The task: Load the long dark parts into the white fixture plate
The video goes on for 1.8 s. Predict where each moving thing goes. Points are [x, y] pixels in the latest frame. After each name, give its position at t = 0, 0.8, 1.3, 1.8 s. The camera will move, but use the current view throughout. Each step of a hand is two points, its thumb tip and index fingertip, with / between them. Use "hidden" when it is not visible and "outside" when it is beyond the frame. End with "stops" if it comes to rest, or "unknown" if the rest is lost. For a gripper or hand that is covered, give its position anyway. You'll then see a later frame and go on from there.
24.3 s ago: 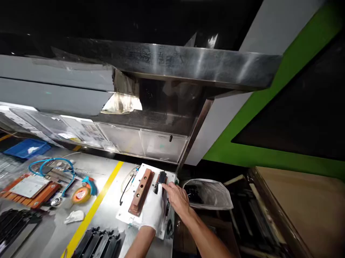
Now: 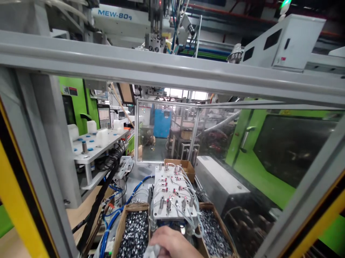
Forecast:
right hand: outside/[147, 247] [171, 206]/[166, 208] [179, 185]/[184, 188] [179, 199]/[185, 200]

